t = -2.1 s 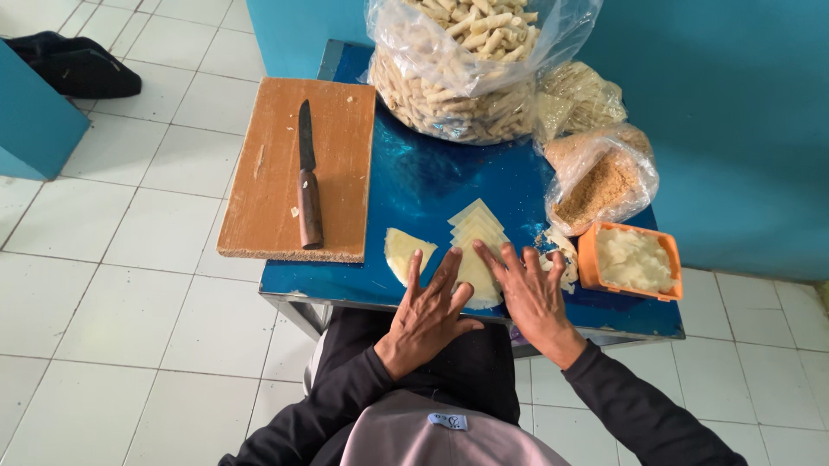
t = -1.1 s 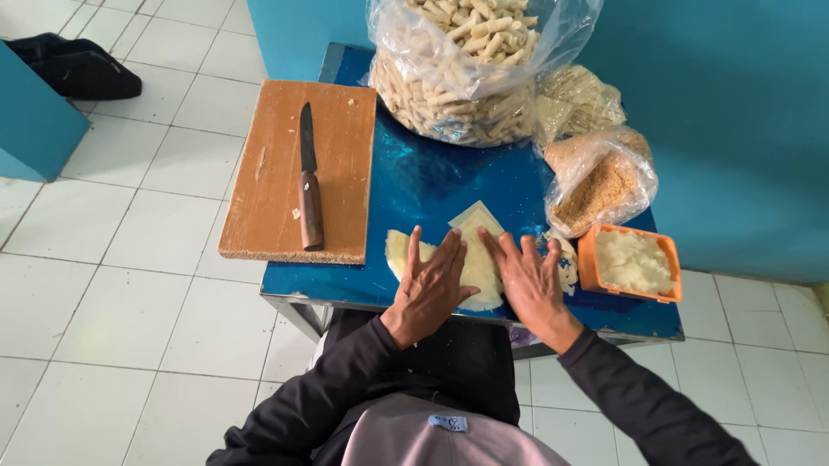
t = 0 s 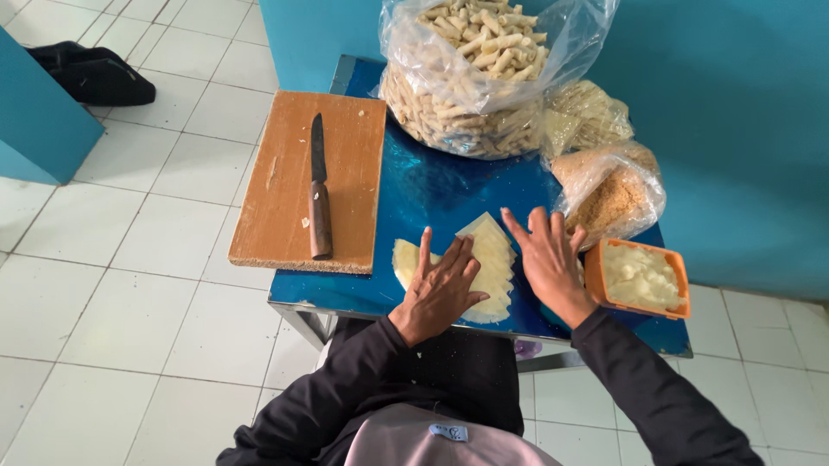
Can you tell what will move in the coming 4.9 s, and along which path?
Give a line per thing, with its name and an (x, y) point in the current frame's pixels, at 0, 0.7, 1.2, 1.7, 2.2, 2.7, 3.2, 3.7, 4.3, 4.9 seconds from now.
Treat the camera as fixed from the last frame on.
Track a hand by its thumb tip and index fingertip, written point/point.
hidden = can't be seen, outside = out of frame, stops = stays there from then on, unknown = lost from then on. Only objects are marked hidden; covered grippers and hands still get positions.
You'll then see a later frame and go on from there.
left hand: (487, 297)/(470, 263) (489, 299)/(472, 264) (489, 296)/(471, 261) (489, 294)/(470, 261) (487, 293)/(470, 262) (482, 276)/(462, 264) (457, 287)/(452, 269) (458, 310)/(448, 295) (455, 309)/(448, 298) (448, 314)/(450, 300)
right hand: (534, 245)/(500, 211) (534, 253)/(488, 224) (530, 229)/(491, 207) (532, 232)/(494, 221) (542, 234)/(517, 225) (588, 222)/(576, 228) (584, 228)/(588, 237) (473, 299)/(474, 294) (520, 330)/(486, 303) (500, 315)/(507, 307)

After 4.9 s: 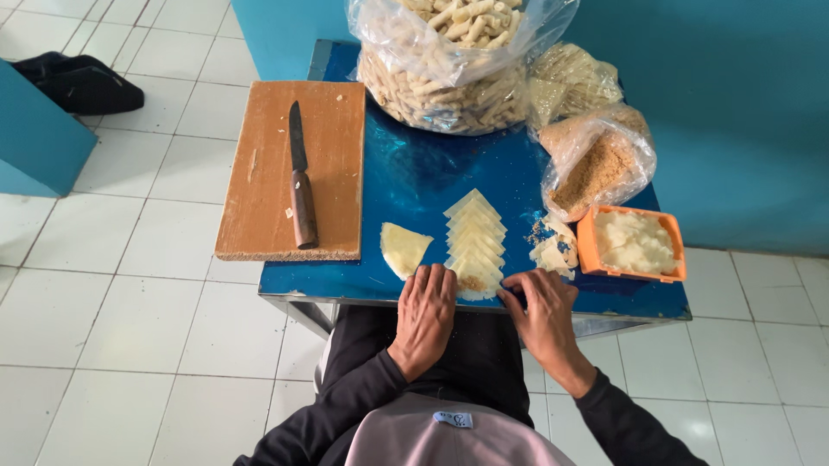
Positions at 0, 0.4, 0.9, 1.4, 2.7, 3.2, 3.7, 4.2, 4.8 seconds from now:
thin pale pastry wrapper: (475, 281) (476, 284) (479, 284) (476, 284) (476, 276) (473, 275) (470, 268) (470, 254) (527, 28)
left hand: (447, 295)/(448, 280) (453, 291)/(454, 288) (467, 297)/(461, 281) (467, 304)/(470, 281) (462, 282)/(464, 279) (461, 280)/(463, 274) (463, 276)/(462, 260) (464, 306)/(468, 278) (468, 299)/(470, 280)
right hand: (499, 293)/(506, 284) (495, 292)/(497, 285) (494, 299)/(491, 283) (490, 291)/(488, 282) (475, 288)/(478, 281) (475, 285)/(477, 273) (492, 287)/(478, 273) (489, 257)/(473, 222) (551, 41)/outside

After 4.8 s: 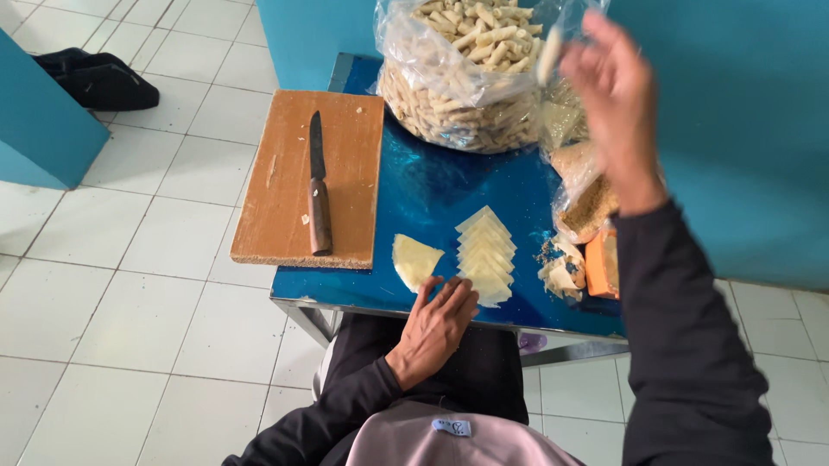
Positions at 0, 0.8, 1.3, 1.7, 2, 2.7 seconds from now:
left hand: (471, 314)/(475, 296) (461, 294)/(459, 288) (459, 289)/(460, 281) (462, 294)/(463, 277) (460, 292)/(463, 273) (465, 285)/(464, 268)
right hand: (568, 68)/(588, 23) (569, 215)/(567, 220) (571, 219)/(567, 228) (478, 289)/(476, 283) (529, 311)/(486, 286) (503, 293)/(508, 292)

